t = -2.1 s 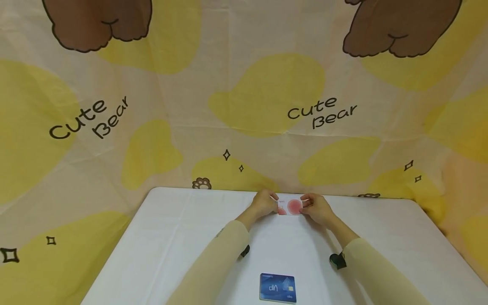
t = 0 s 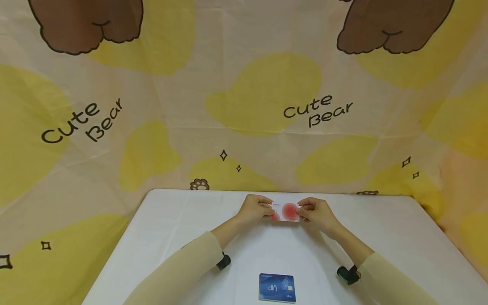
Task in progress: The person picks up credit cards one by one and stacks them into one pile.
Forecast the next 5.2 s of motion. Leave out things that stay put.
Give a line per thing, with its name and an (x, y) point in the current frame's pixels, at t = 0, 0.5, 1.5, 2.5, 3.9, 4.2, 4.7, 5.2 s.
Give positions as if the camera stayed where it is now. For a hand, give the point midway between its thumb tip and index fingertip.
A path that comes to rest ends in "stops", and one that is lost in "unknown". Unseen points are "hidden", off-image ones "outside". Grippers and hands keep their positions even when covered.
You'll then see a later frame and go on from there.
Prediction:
white and pink card with red circles: (285, 212) (283, 215) (279, 227) (280, 240) (277, 271) (278, 278) (278, 283) (278, 285)
left hand: (271, 210) (268, 212) (264, 224) (264, 236) (260, 267) (261, 273) (261, 278) (260, 280)
right hand: (295, 209) (293, 213) (290, 224) (291, 237) (287, 268) (287, 273) (288, 278) (287, 280)

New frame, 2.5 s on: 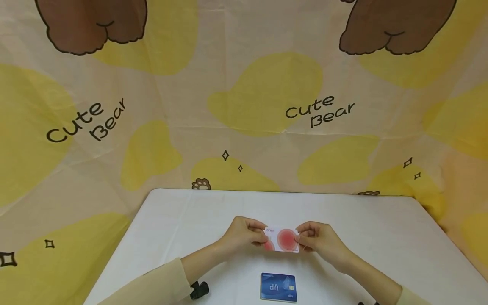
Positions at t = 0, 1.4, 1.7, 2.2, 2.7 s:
white and pink card with red circles: (281, 240) (279, 271) (280, 278) (279, 282) (279, 284)
left hand: (266, 235) (262, 266) (262, 273) (262, 277) (261, 279)
right hand: (292, 237) (288, 268) (289, 273) (289, 277) (289, 279)

